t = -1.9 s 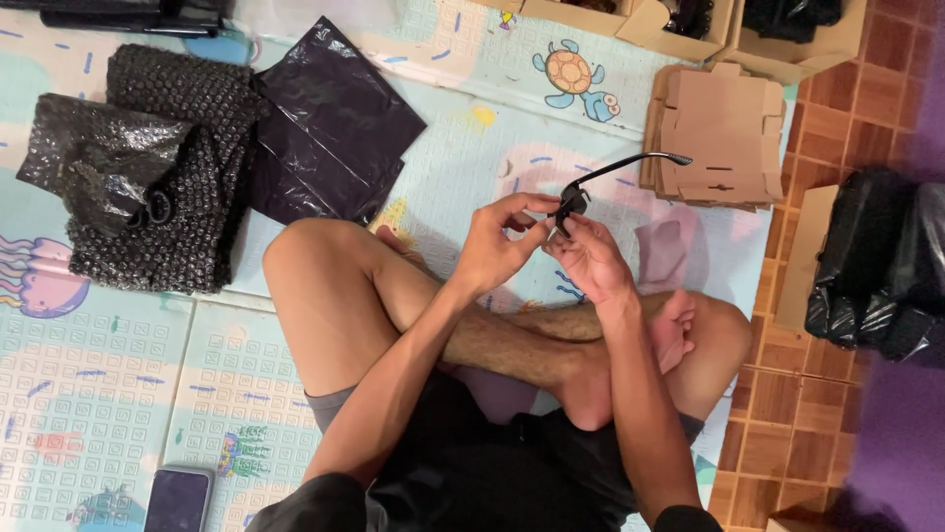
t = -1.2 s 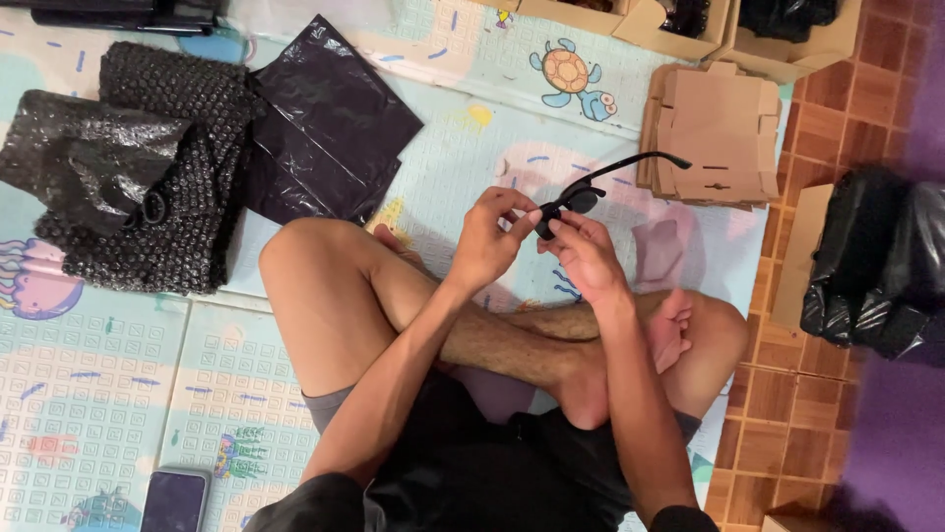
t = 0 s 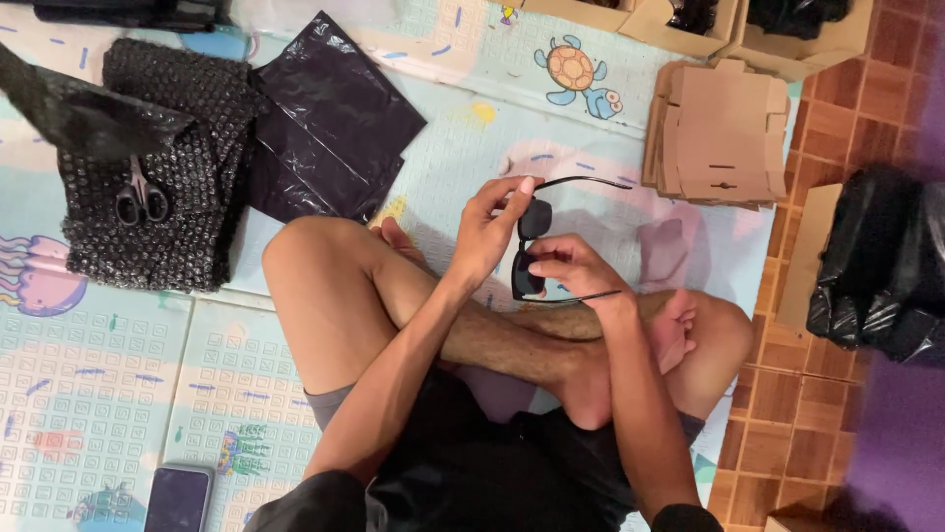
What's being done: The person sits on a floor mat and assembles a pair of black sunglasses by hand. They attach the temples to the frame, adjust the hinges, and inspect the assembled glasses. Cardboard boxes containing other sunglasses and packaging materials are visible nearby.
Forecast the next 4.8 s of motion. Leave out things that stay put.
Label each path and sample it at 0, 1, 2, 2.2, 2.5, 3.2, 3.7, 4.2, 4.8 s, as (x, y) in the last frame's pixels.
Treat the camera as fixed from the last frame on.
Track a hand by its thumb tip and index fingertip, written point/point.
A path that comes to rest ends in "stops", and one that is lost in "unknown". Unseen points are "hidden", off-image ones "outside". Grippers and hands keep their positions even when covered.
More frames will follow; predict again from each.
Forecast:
black sunglasses: (529, 247) (531, 221) (546, 216) (554, 213) (554, 203) (548, 208) (551, 207) (561, 198) (553, 199)
left hand: (531, 181)/(540, 178) (534, 200)/(527, 176) (548, 207)/(537, 188) (541, 202)/(543, 190) (534, 192)/(543, 206) (517, 193)/(515, 201) (519, 182)/(527, 188) (566, 218)/(531, 171) (562, 220)/(563, 190)
right hand: (530, 269)/(525, 261) (537, 233)/(536, 232) (542, 249)/(547, 209) (543, 231)/(565, 193) (557, 216)/(581, 188) (556, 210)/(576, 191) (566, 210)/(586, 194) (554, 211)/(585, 186) (546, 213)/(569, 193)

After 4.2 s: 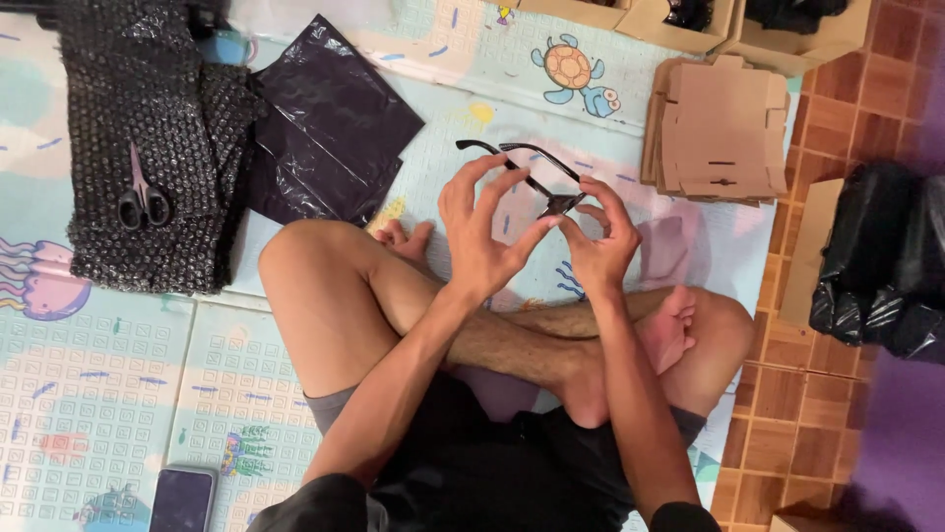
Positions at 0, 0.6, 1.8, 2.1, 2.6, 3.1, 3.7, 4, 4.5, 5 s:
black sunglasses: (558, 198) (551, 200) (560, 205) (569, 208) (562, 198) (573, 194) (573, 199) (564, 193) (568, 204) (572, 220)
left hand: (563, 218)/(527, 171) (559, 220)/(559, 190) (520, 204)/(514, 167) (515, 222)/(523, 196) (512, 190)/(519, 172) (562, 231)/(554, 204) (539, 221)/(520, 218) (548, 210)/(528, 204) (562, 231)/(547, 202) (564, 254)/(576, 203)
right hand: (552, 211)/(582, 185) (544, 214)/(567, 193) (591, 209)/(571, 208) (603, 203)/(581, 211) (591, 193)/(559, 205) (567, 205)/(559, 190) (547, 219)/(547, 194) (546, 228)/(543, 202) (573, 206)/(541, 199) (592, 203)/(558, 209)

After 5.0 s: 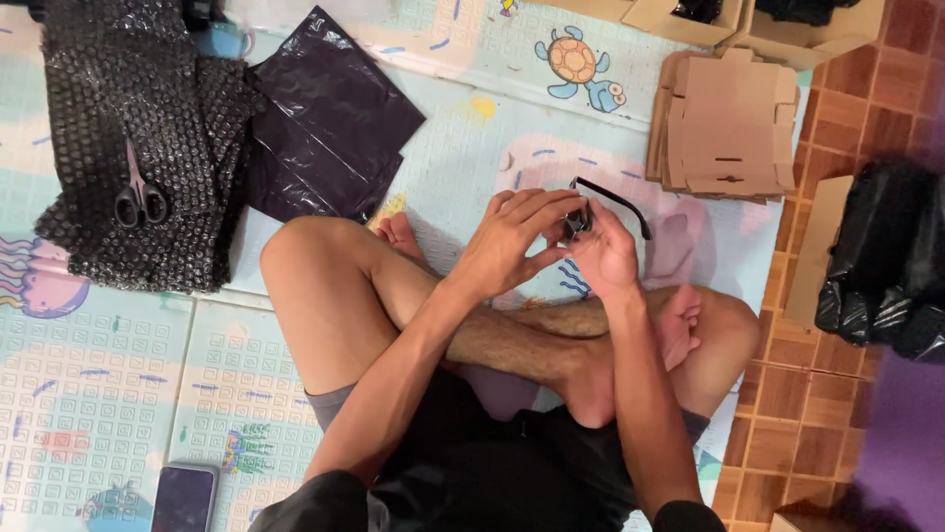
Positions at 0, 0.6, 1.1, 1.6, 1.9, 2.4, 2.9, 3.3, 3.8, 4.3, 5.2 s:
black sunglasses: (577, 216) (572, 216) (529, 205) (537, 192) (532, 182) (543, 193) (556, 255) (553, 246) (544, 230) (547, 231) (550, 250)
left hand: (569, 251)/(582, 200) (565, 253)/(580, 217) (545, 231)/(560, 207) (555, 214)/(536, 166) (535, 196)/(519, 160) (547, 209)/(532, 163) (556, 222)/(556, 188) (560, 222)/(569, 184) (542, 208)/(555, 176) (545, 211)/(549, 176) (557, 240)/(576, 191)
right hand: (598, 198)/(563, 204) (587, 204)/(567, 204) (600, 198)/(577, 197) (612, 203)/(583, 201) (586, 202)/(579, 198) (589, 187)/(561, 201) (602, 194)/(572, 193) (606, 194)/(581, 186) (559, 220)/(560, 186) (545, 222)/(556, 181) (600, 205)/(578, 203)

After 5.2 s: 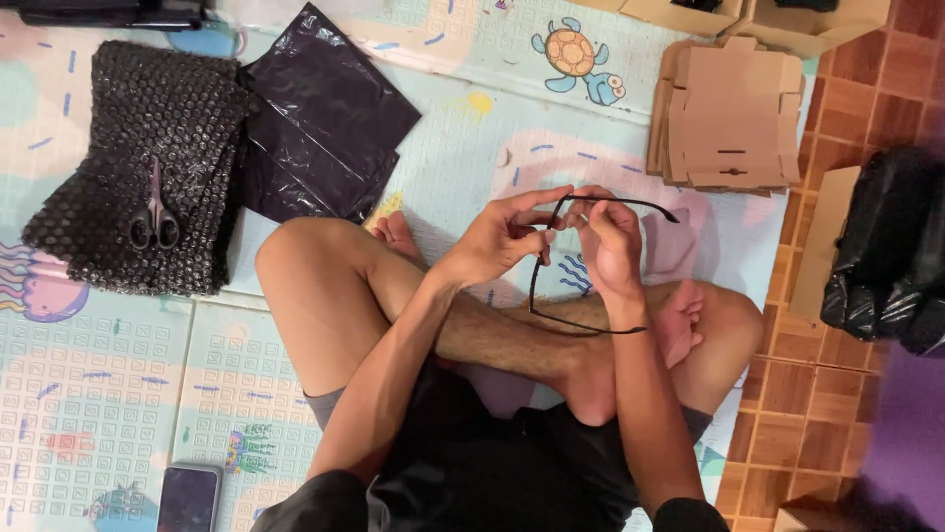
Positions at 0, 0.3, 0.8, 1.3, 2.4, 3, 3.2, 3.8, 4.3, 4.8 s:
black sunglasses: (548, 248) (539, 243) (545, 248) (535, 242) (515, 202) (529, 215) (527, 239) (520, 281) (550, 267) (567, 205)
left hand: (554, 238)/(573, 189) (548, 224)/(564, 182) (550, 227)/(566, 199) (544, 218)/(562, 190) (502, 179)/(489, 147) (520, 216)/(484, 195) (520, 247)/(493, 233) (513, 326)/(515, 280) (531, 281)/(512, 232) (525, 212)/(523, 178)
right hand: (598, 202)/(576, 200) (578, 209)/(569, 186) (582, 194)/(570, 195) (583, 199)/(564, 195) (601, 182)/(569, 181) (587, 218)/(575, 203) (568, 225)/(563, 223) (518, 272)/(511, 268) (596, 273)/(598, 246) (621, 191)/(608, 201)

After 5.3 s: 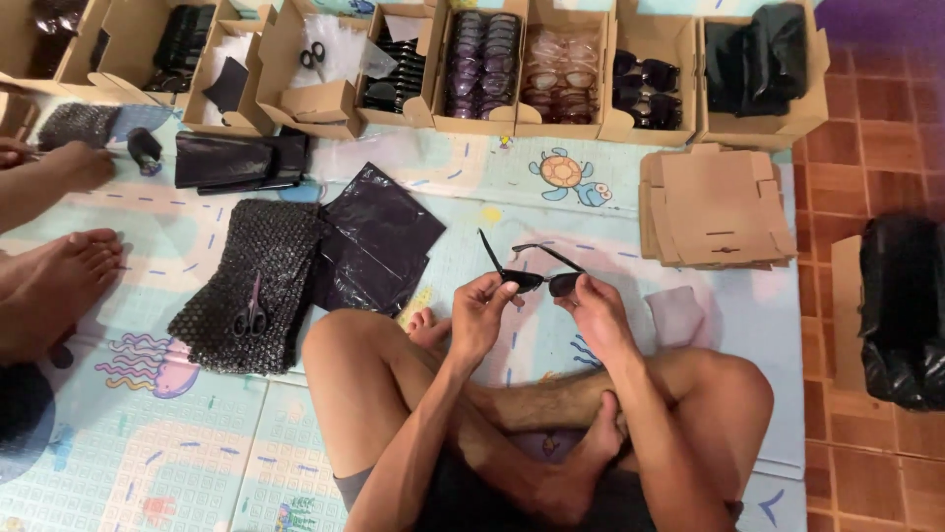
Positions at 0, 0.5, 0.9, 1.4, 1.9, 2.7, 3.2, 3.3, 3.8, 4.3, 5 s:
black sunglasses: (542, 281) (542, 283) (552, 277) (541, 282) (531, 292) (499, 274) (514, 287) (525, 293) (545, 290) (538, 293) (550, 295)
left hand: (514, 283)/(521, 280) (507, 285)/(512, 288) (527, 278)/(532, 276) (510, 281)/(525, 276) (532, 310)/(535, 267) (473, 268)/(513, 267) (492, 268)/(527, 311) (506, 272)/(534, 321) (505, 271)/(542, 295) (516, 280)/(519, 279) (507, 294)/(527, 272)
right hand: (580, 278)/(567, 284) (570, 294)/(571, 295) (575, 284)/(574, 285) (561, 290)/(563, 301) (552, 300)/(545, 305) (510, 327)/(509, 305) (559, 291)/(553, 278) (563, 292)/(556, 273) (575, 277)/(573, 277) (572, 270)/(561, 284) (586, 271)/(574, 285)

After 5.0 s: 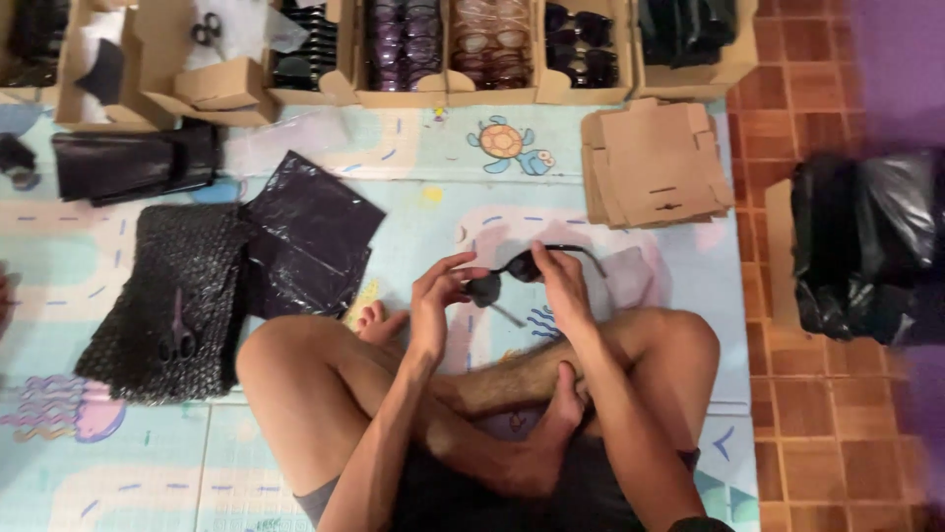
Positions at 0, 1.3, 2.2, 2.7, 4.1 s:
black sunglasses: (503, 275) (474, 305) (486, 306) (488, 311) (466, 308)
small gray cleaning cloth: (628, 275) (573, 236) (511, 274) (512, 281) (550, 259)
left hand: (457, 281)/(476, 255) (485, 289)/(475, 262) (508, 300)/(498, 266) (509, 293)/(497, 279) (468, 269)/(475, 274)
right hand: (538, 245)/(528, 260) (566, 248)/(567, 234) (509, 275)/(502, 263) (518, 268)/(503, 270) (539, 257)/(550, 257)

